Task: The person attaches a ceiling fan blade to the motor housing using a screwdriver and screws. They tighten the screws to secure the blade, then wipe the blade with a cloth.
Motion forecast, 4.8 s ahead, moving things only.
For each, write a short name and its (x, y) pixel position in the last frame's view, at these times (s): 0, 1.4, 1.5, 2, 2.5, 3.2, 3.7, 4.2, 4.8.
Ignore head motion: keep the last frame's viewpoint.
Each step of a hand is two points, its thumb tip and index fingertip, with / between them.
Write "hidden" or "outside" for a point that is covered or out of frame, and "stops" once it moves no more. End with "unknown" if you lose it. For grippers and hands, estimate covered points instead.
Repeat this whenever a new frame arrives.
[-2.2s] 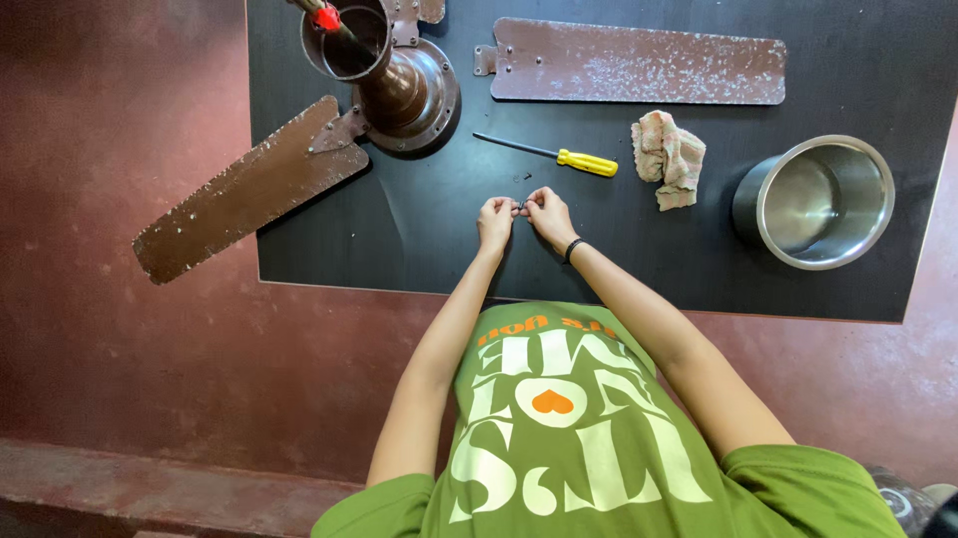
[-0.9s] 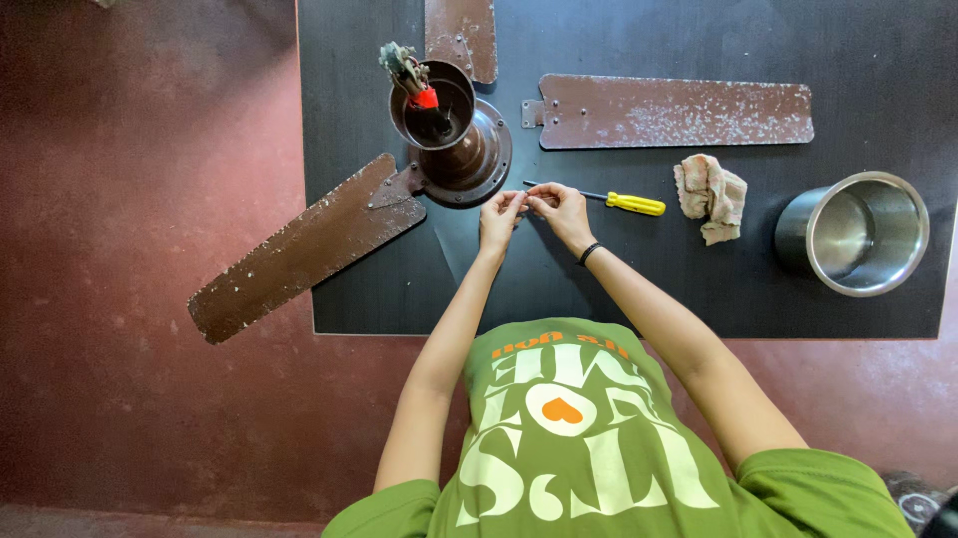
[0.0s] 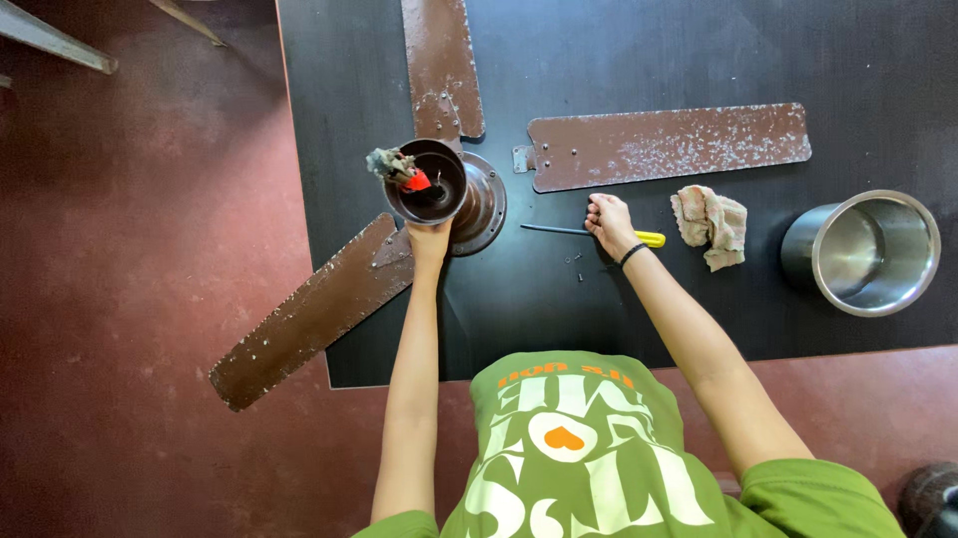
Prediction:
brown ceiling fan motor with two blades: (445, 196) (448, 180) stops
speckled brown fan blade: (668, 145) (639, 123) (633, 128) (637, 136) (639, 142) stops
left hand: (452, 208)/(429, 194) (459, 190)/(405, 192) (458, 188)/(406, 188) (461, 180)/(423, 171) stops
right hand: (592, 193)/(591, 197) (602, 163)/(604, 179) (599, 165)/(603, 181) (598, 169)/(599, 184) (600, 174)/(600, 189) (604, 187)/(599, 199) (530, 167)/(527, 162) (505, 161)/(505, 157) (499, 169)/(499, 154)

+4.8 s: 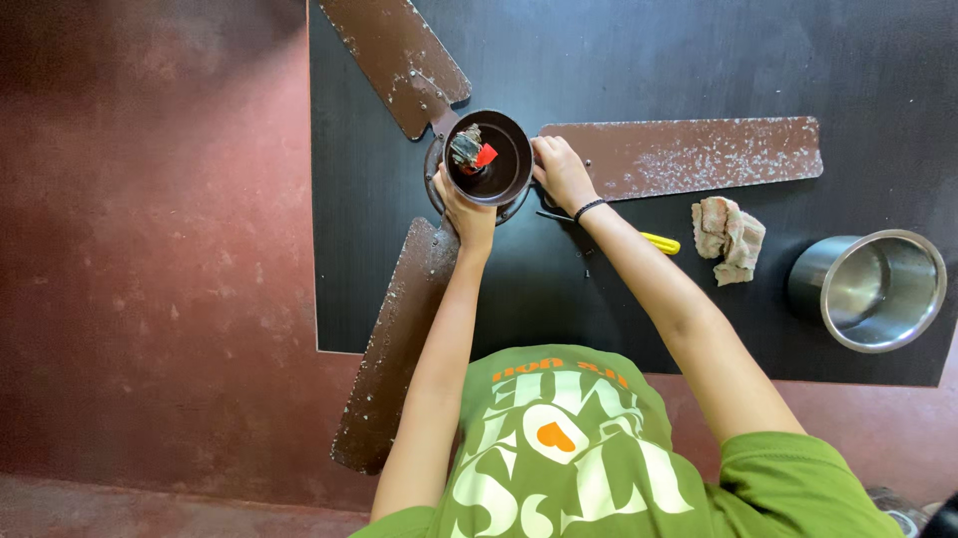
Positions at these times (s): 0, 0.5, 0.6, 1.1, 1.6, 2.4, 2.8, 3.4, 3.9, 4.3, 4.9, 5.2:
small dark screw: hidden hidden hidden hidden hidden (586, 254) (541, 174) hidden hidden hidden hidden hidden
right hand: (530, 163)/(532, 147) (529, 162)/(533, 154) (530, 162)/(533, 154) (532, 163)/(533, 158) (561, 148)/(559, 141) (588, 258)/(589, 252) (551, 176)/(545, 168) (533, 160)/(533, 161) (534, 161)/(532, 160) (536, 171)/(532, 166) (550, 184)/(532, 165) (534, 169)/(531, 165)

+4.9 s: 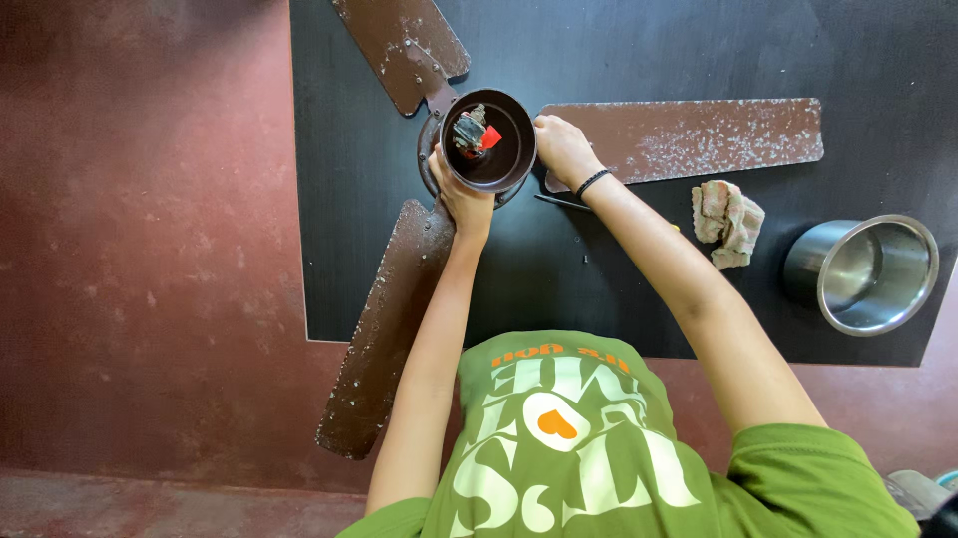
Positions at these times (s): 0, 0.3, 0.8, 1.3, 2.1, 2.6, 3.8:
right hand: (552, 164)/(533, 145) (536, 149)/(533, 145) (543, 152)/(533, 145) (535, 146)/(531, 142) stops

